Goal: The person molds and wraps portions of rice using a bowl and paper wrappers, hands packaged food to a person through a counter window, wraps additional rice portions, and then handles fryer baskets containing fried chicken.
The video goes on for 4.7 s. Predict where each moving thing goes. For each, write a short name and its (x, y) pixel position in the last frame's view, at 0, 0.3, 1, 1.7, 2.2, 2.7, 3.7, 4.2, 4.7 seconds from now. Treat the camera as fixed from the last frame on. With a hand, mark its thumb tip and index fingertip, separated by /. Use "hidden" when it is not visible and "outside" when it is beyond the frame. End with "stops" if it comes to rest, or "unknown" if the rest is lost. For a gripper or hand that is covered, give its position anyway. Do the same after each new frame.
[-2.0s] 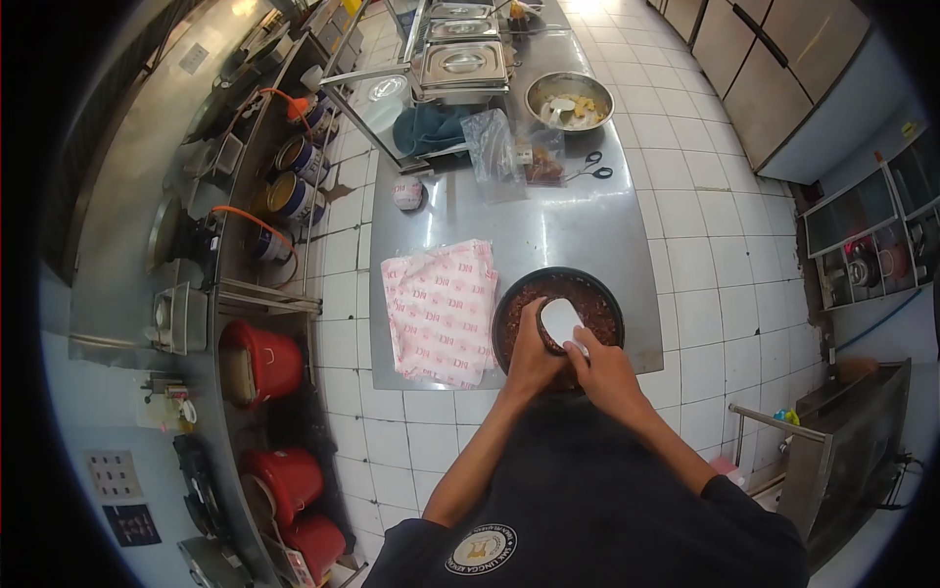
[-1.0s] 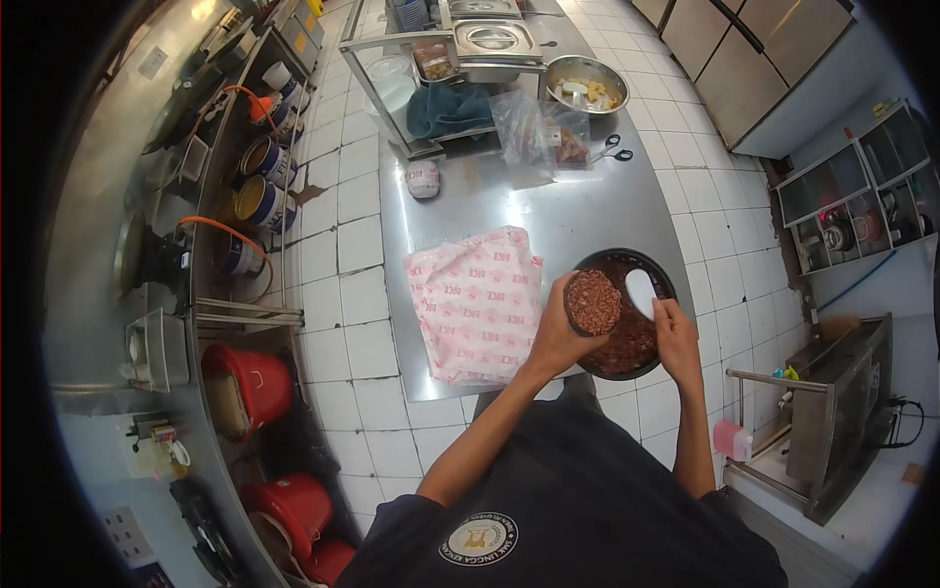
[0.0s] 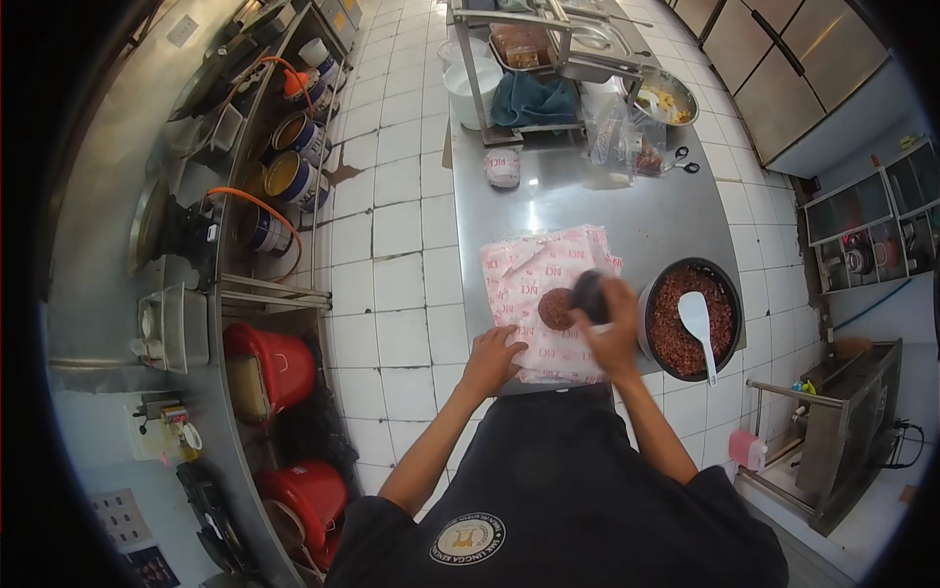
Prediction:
small black bowl: (592, 297) (682, 305) (694, 289) stops
pink printed paper rice wrapper: (549, 304) (553, 307) (554, 302) (554, 292) (565, 299) (555, 319) (555, 323) (548, 314) (546, 311)
left hand: (516, 369)/(522, 347) (519, 359)/(526, 351) (513, 314)/(511, 307) (552, 328)/(560, 313) (551, 319)/(566, 288) (529, 336)/(545, 326) (532, 315)/(534, 307) (537, 299)/(544, 293) (529, 279)/(544, 278)
right hand: (582, 313)/(608, 281) (653, 312)/(683, 288) (600, 329)/(605, 333) (602, 274)/(607, 269) (599, 335)/(596, 326) (576, 356)/(572, 342) (582, 328)/(582, 314) (570, 329)/(578, 305) (565, 287)/(558, 291)

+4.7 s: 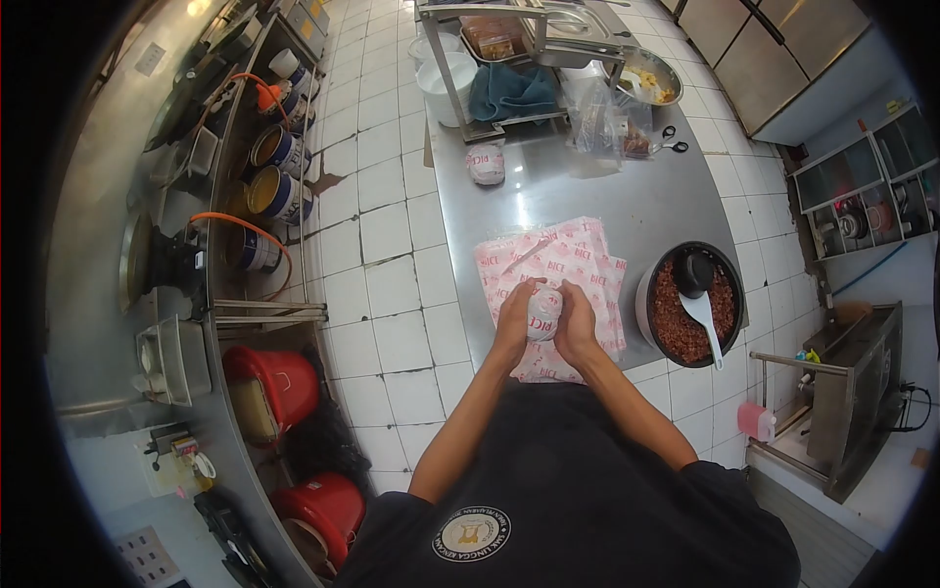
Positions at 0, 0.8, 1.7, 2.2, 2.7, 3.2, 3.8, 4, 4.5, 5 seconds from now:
small black bowl: (695, 273) (695, 273) (695, 273) (701, 269) (683, 299) (686, 305) (678, 285) (674, 272) (649, 252) (649, 289)
white rice paddle: (703, 316) (703, 316) (704, 313) (746, 304) (704, 309) (718, 279) (693, 261) (702, 265) (719, 269) (686, 257)
pink printed paper rice wrapper: (545, 310) (531, 169) (522, 162) stops
left hand: (525, 280)/(540, 277) (471, 306)/(472, 308) (566, 314)/(532, 283) (698, 282)/(716, 277) (685, 319)/(701, 266) (688, 331)/(694, 281) (694, 304)/(668, 267) (689, 293)/(666, 251) (676, 274)/(636, 238) (675, 303)/(629, 278)
right hand: (563, 284)/(555, 289) (532, 159)/(549, 160) (708, 329)/(722, 316) (758, 325)/(760, 317) (711, 333)/(715, 316) (732, 293)/(732, 294) (706, 271)/(706, 266) (719, 279)/(717, 276) (743, 296)/(740, 281) (704, 269)/(703, 269)

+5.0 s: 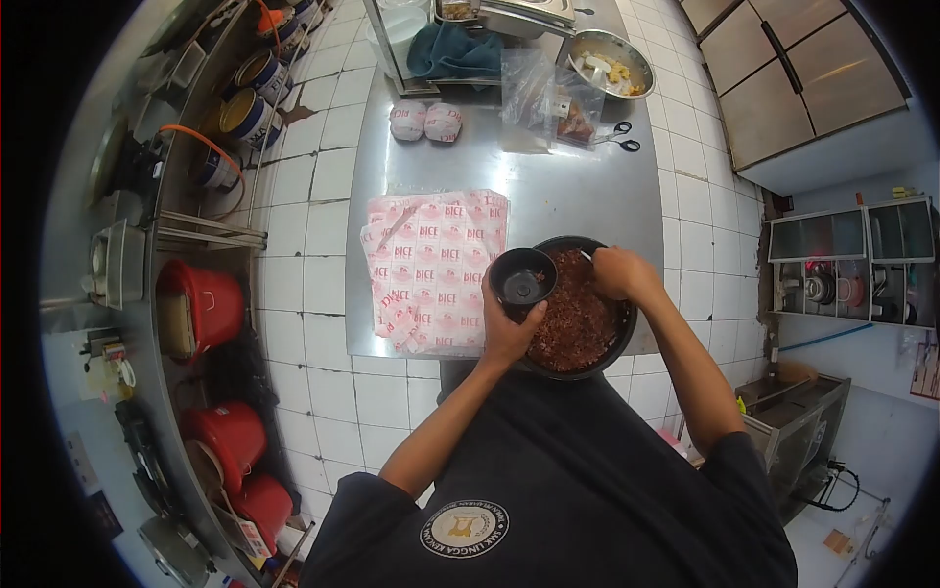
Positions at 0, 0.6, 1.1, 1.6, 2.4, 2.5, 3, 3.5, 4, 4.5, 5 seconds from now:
small black bowl: (523, 279) (525, 288) (521, 282) (554, 237) (504, 324) (505, 321) (532, 256) (540, 249) (558, 204) (524, 244) (534, 238)
white rice paddle: (590, 257) (580, 305) (578, 268) (608, 297) (597, 280) (594, 292) (614, 250) (610, 244) (630, 299) (628, 258) (612, 259)
black pot of red rice: (573, 307) (571, 310) (571, 310) (580, 307) (575, 312) (579, 312) (587, 297) (592, 283) (582, 298) (583, 297) (586, 305)
left hand: (545, 302)/(500, 261) (545, 311)/(499, 268) (546, 305)/(495, 263) (564, 268)/(528, 210) (499, 328)/(500, 311) (500, 326)/(503, 309) (531, 254)/(525, 244) (561, 267)/(533, 242) (572, 227)/(540, 189) (537, 263)/(513, 233) (543, 257)/(521, 227)
right hand: (604, 275)/(605, 275) (578, 331)/(588, 306) (591, 284)/(592, 290) (619, 321)/(622, 309) (610, 302)/(610, 293) (606, 319)/(606, 305) (634, 266)/(634, 260) (620, 258)/(626, 265) (641, 318)/(648, 322) (643, 287)/(644, 290) (622, 282)/(627, 284)

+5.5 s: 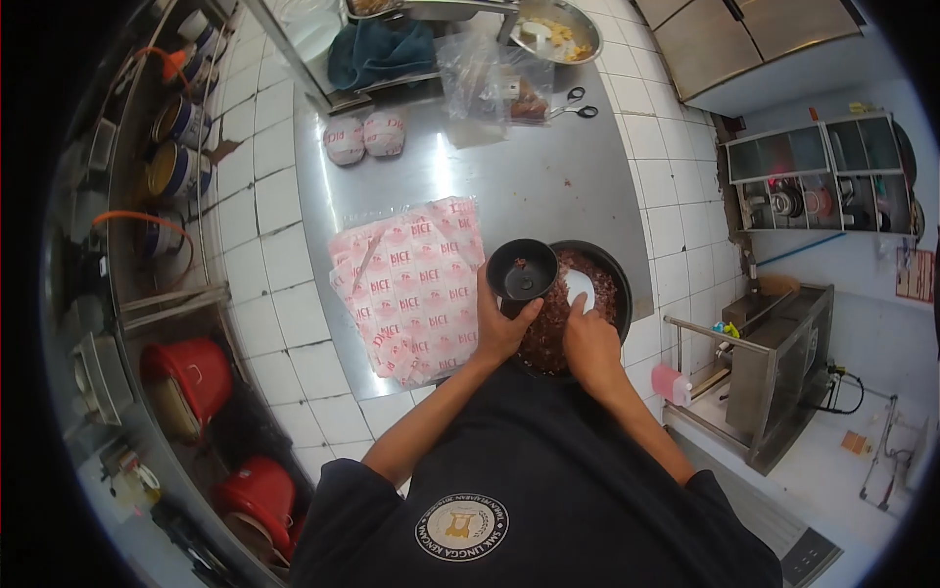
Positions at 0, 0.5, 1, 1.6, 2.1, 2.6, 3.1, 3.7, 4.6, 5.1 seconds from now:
small black bowl: (521, 272) (536, 311) (543, 313) (529, 313) (529, 313) hidden hidden hidden hidden hidden
white rice paddle: (580, 291) (608, 306) (621, 314) (600, 328) (299, 342) hidden hidden hidden hidden hidden
left hand: (541, 299)/(502, 255) (536, 344)/(542, 274) (540, 342)/(563, 285) (439, 388)/(420, 311) (181, 273)/(163, 248) (168, 148)/(172, 145) outside outside unknown
right hand: (581, 320)/(591, 295) (611, 325)/(618, 331) (617, 330)/(621, 336) (634, 326)/(658, 309) (195, 290)/(209, 274) (184, 66)/(195, 61) (261, 26)/(263, 31) outside unknown

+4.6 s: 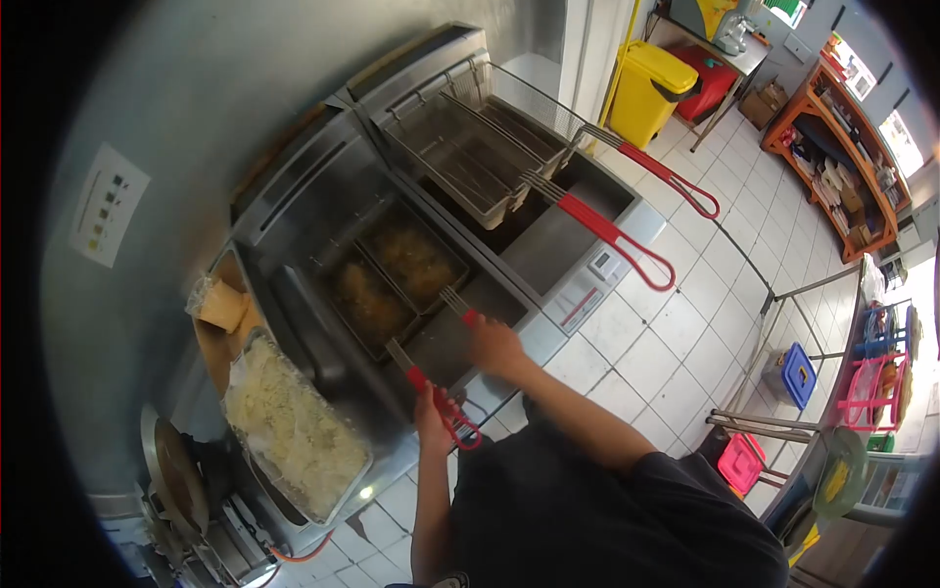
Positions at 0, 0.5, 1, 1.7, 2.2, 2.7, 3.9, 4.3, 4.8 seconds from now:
red-handled fryer basket with chicken: (367, 304) (369, 292) (353, 292) (294, 280) (311, 264) (334, 275) stops
red-handled fryer basket with chicken: (416, 259) (417, 247) (406, 244) (367, 219) (381, 224) (387, 231) stops
left hand: (423, 382)/(433, 387) (415, 364)/(430, 372) (420, 390)/(436, 399) (330, 418)/(359, 417) (317, 385)/(355, 387) (367, 393)/(389, 393) stops
right hand: (470, 341)/(482, 325) (466, 319)/(476, 329) (479, 347)/(488, 350) (426, 317)/(445, 320) (464, 313)/(459, 331) (624, 275)/(618, 256) (620, 281)/(610, 255) (617, 285)/(606, 262) (612, 278)/(607, 258)

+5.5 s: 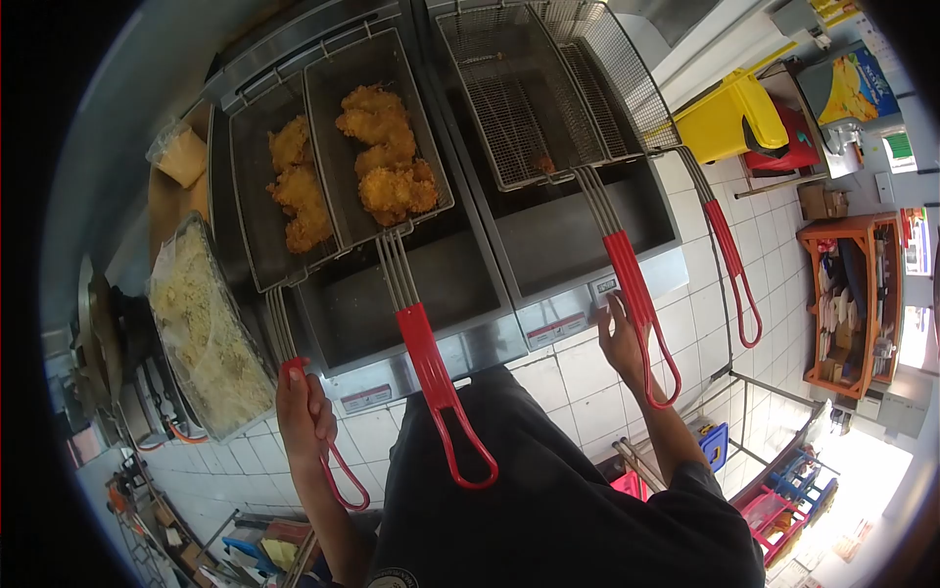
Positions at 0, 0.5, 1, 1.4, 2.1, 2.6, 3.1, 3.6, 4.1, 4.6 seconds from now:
left hand: (286, 367)/(309, 362) (289, 367)/(310, 361) (288, 366)/(310, 360) (289, 367)/(310, 360) (289, 367)/(310, 361) (289, 366)/(310, 359) (288, 366)/(309, 359) (362, 431)/(367, 441) (365, 507)/(366, 506) (327, 532)/(325, 529)
right hand: (605, 317)/(610, 299) (610, 319)/(611, 302) (615, 322)/(613, 299) (616, 318)/(614, 295) (621, 318)/(616, 295) (618, 322)/(610, 298) (631, 337)/(629, 333) (543, 416)/(543, 418) (519, 377)/(518, 376) (353, 439)/(357, 434)

